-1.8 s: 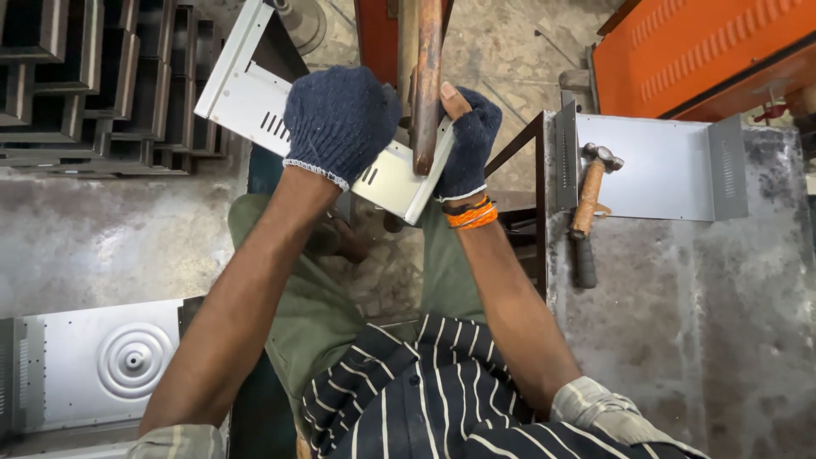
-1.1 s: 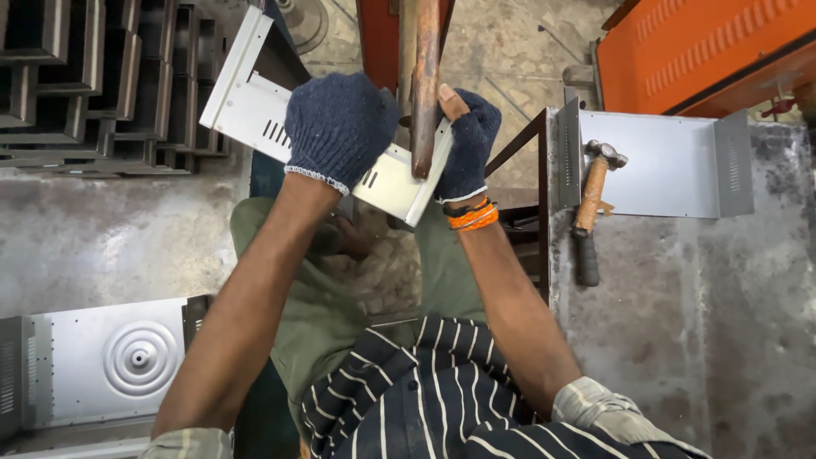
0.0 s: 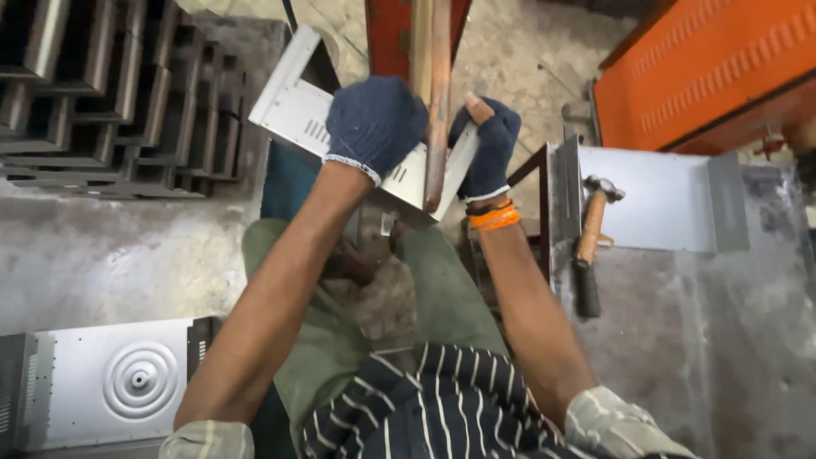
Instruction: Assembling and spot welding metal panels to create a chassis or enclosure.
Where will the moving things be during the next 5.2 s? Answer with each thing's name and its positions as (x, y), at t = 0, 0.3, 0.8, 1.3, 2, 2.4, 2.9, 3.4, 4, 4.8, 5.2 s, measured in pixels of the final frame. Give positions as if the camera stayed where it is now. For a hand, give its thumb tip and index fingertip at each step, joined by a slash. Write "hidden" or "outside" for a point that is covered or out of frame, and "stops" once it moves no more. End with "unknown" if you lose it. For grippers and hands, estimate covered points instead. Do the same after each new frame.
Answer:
open sheet-metal chassis with two side walls: (367, 143) (364, 123) (387, 154) (619, 344) (779, 366) (768, 372) (708, 336) stops
metal base panel with embossed rings and vented ends: (112, 382) (112, 382) (112, 382) (112, 382) (112, 382) (112, 382) (104, 396) outside (449, 298) (447, 135) (428, 146)
left hand: (419, 105)/(397, 110) (419, 107)/(398, 118) (417, 126)/(397, 138) (523, 251)/(505, 291) (595, 317)/(598, 308) (345, 259)/(347, 253) (211, 346)/(200, 356) outside (213, 339)/(167, 309) (418, 231)/(414, 219) (408, 243)/(412, 236)
right hand: (473, 98)/(460, 128) (470, 108)/(461, 134) (476, 119)/(465, 154) (627, 203)/(589, 251) (768, 309)/(756, 337) (700, 282)/(704, 292) (338, 339)/(339, 328) (281, 368)/(271, 369) (368, 295)/(358, 279) (505, 233)/(525, 192) (432, 272)/(432, 239)

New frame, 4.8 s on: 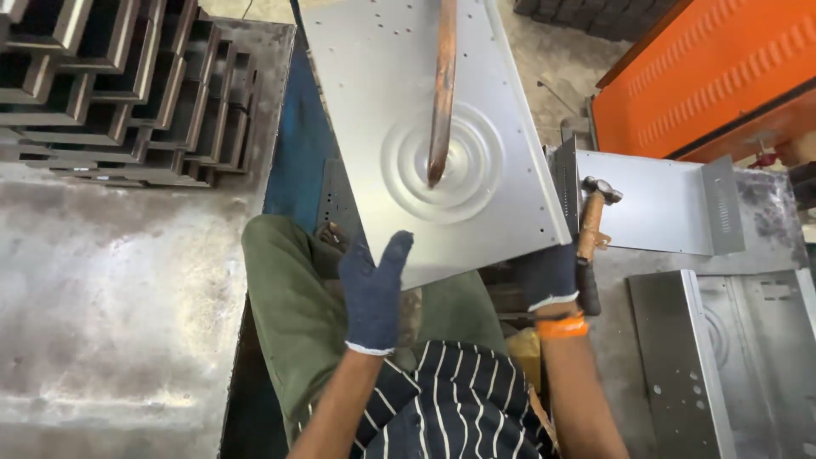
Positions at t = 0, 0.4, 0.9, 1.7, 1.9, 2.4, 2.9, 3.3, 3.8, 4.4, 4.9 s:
metal base panel with embossed rings and vented ends: (431, 134) (418, 143) (410, 157) (414, 157) (414, 159) (400, 160) (402, 150) (404, 143) (409, 144) (396, 142) (398, 143)
narrow flanged metal side panel with holes: hidden hidden outside (225, 124) (238, 182) (282, 307) (286, 297) (250, 263) (244, 266) (234, 242) (284, 280)
left hand: (405, 236)/(401, 224) (396, 248)/(400, 241) (51, 64)/outside (191, 189)/(189, 181) (216, 254)/(199, 245) (232, 377)/(219, 367) (208, 373)/(204, 352) (215, 331)/(192, 322) (251, 276)/(212, 297) (214, 265)/(205, 270) (256, 235)/(282, 230)
right hand: (494, 242)/(515, 201) (419, 279)/(420, 245) (422, 266)/(426, 246) (422, 266)/(420, 249) (422, 266)/(422, 246) (426, 268)/(423, 248) (429, 261)/(418, 250) (435, 255)/(423, 249) (434, 259)/(435, 245) (427, 254)/(428, 236) (433, 251)/(428, 235)

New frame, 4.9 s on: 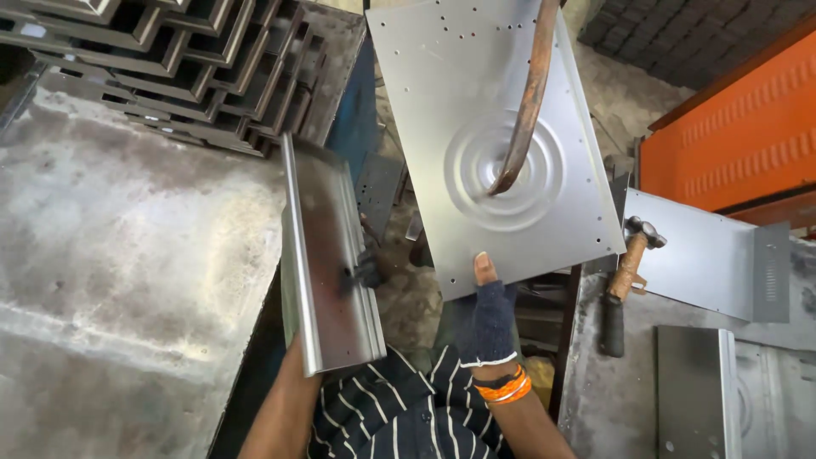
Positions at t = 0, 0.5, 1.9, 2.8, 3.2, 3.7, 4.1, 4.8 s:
metal base panel with embossed rings and vented ends: (493, 143) (506, 147) (495, 144) (492, 146) (536, 132) (597, 97) (590, 94) (516, 145)
narrow flanged metal side panel with holes: (329, 255) (341, 237) (393, 166) (397, 156) (435, 135) (488, 98) (487, 102) (422, 202)
left hand: (312, 205)/(336, 205) (346, 213)/(374, 221) (376, 142)/(411, 138) (438, 207)/(418, 152) (469, 180)/(456, 127) (515, 119)/(501, 67) (517, 120)/(496, 71) (489, 246)/(438, 211)
right hand: (485, 257)/(482, 240) (494, 263)/(493, 244) (476, 281)/(471, 262) (562, 279)/(568, 253) (665, 233)/(629, 205) (663, 214)/(642, 196) (650, 168)/(631, 155) (711, 200)/(684, 212)

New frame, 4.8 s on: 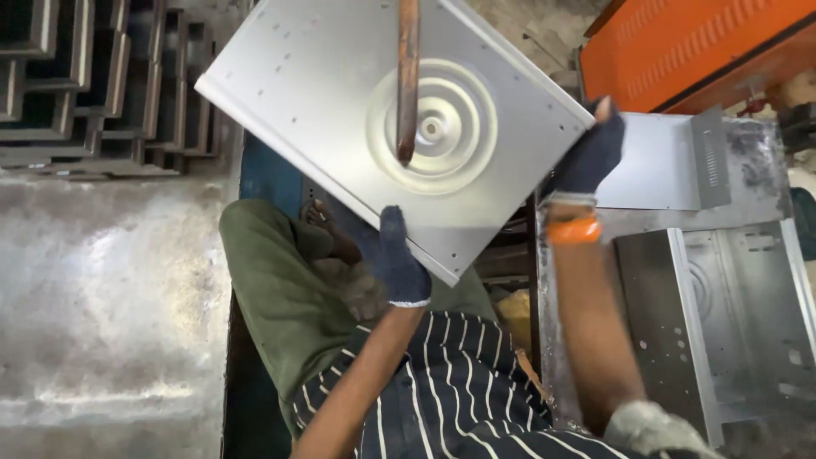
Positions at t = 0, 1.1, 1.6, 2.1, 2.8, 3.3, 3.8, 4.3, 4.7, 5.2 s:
metal base panel with embossed rings and vented ends: (398, 102) (505, 105) (513, 90) (520, 74) (544, 83) (461, 62) (452, 83) (432, 76) (421, 69) (461, 69)
narrow flanged metal side panel with holes: (321, 185) (486, 210) (503, 198) (514, 182) (539, 192) (456, 178) (435, 191) (389, 178) (415, 180) (459, 183)
left hand: (397, 212)/(340, 189) (367, 136)/(344, 87) (378, 135)/(355, 95) (379, 139)/(352, 91) (435, 188)/(374, 100) (360, 186)/(304, 103) (301, 114)/(304, 90) (287, 99)/(300, 84) (289, 123)/(276, 89) (330, 131)/(301, 88)
right hand: (599, 109)/(580, 127) (630, 155)/(621, 155) (643, 129)/(628, 119) (655, 100)/(649, 79) (657, 108)/(648, 98) (601, 88)/(582, 88) (580, 112)/(554, 103) (538, 133)/(543, 112) (559, 100)/(540, 99) (592, 89)/(578, 95)

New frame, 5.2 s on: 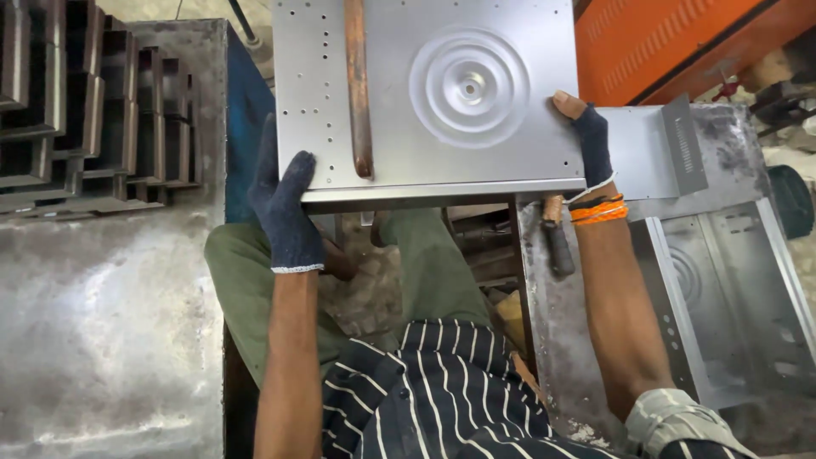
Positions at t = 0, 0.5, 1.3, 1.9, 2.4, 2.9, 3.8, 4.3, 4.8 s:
metal base panel with embossed rings and vented ends: (431, 89) (438, 88) (399, 97) (326, 104) (290, 111) (289, 106) (400, 125) (429, 126) (429, 130)
narrow flanged metal side panel with holes: (440, 199) (450, 195) (416, 202) (353, 208) (317, 216) (313, 207) (330, 155) (344, 170) (348, 177)
left hand: (307, 160)/(276, 120) (315, 164)/(284, 126) (270, 178)/(241, 144) (195, 190)/(166, 154) (172, 192)/(147, 156) (177, 191)/(161, 162) (326, 111)/(320, 106) (334, 114)/(336, 111) (323, 108)/(334, 118)
right hand: (562, 97)/(549, 103) (571, 90)/(555, 94) (529, 101)/(506, 102) (455, 100)/(424, 100) (431, 103)/(415, 94) (426, 101)/(415, 84) (464, 81)/(501, 49) (382, 103)/(417, 122) (381, 109)/(419, 124)

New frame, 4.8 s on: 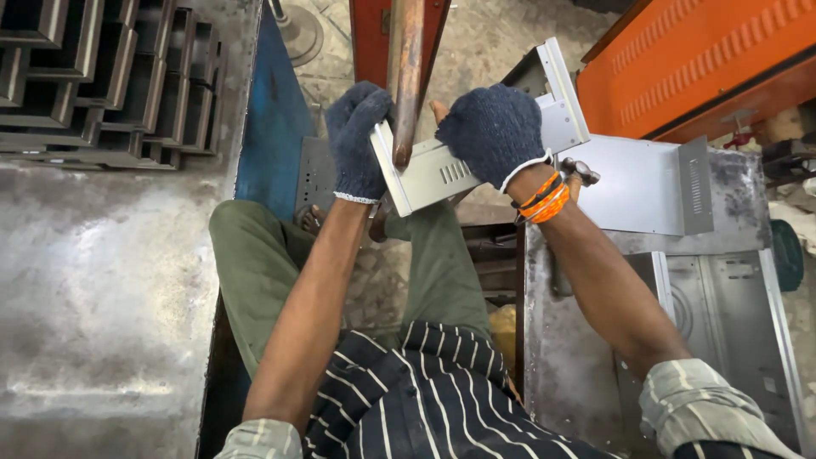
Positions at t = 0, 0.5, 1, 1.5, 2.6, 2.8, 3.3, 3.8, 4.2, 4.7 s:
metal base panel with embossed rings and vented ends: (478, 138) (484, 146) (478, 122) (482, 109) (402, 246) (341, 199) (338, 149) (338, 134) (338, 139) (346, 144)
narrow flanged metal side panel with holes: (388, 172) (393, 180) (384, 143) (386, 141) (402, 227) (436, 239) (436, 191) (440, 180) stops
left hand: (378, 99)/(385, 111) (390, 105)/(394, 120) (372, 53)/(383, 90) (369, 57)/(379, 71) (262, 203)/(270, 224) (329, 168)/(324, 211) (391, 103)/(356, 132) (388, 90)/(355, 126) (386, 93)/(355, 122) (390, 101)/(364, 125)
right hand: (433, 109)/(466, 129) (440, 120)/(473, 144) (435, 95)/(460, 108) (442, 98)/(456, 98) (526, 190)/(519, 199) (509, 183)/(497, 172) (452, 112)/(442, 129) (459, 100)/(444, 118) (456, 99)/(453, 120) (460, 108)/(448, 109)

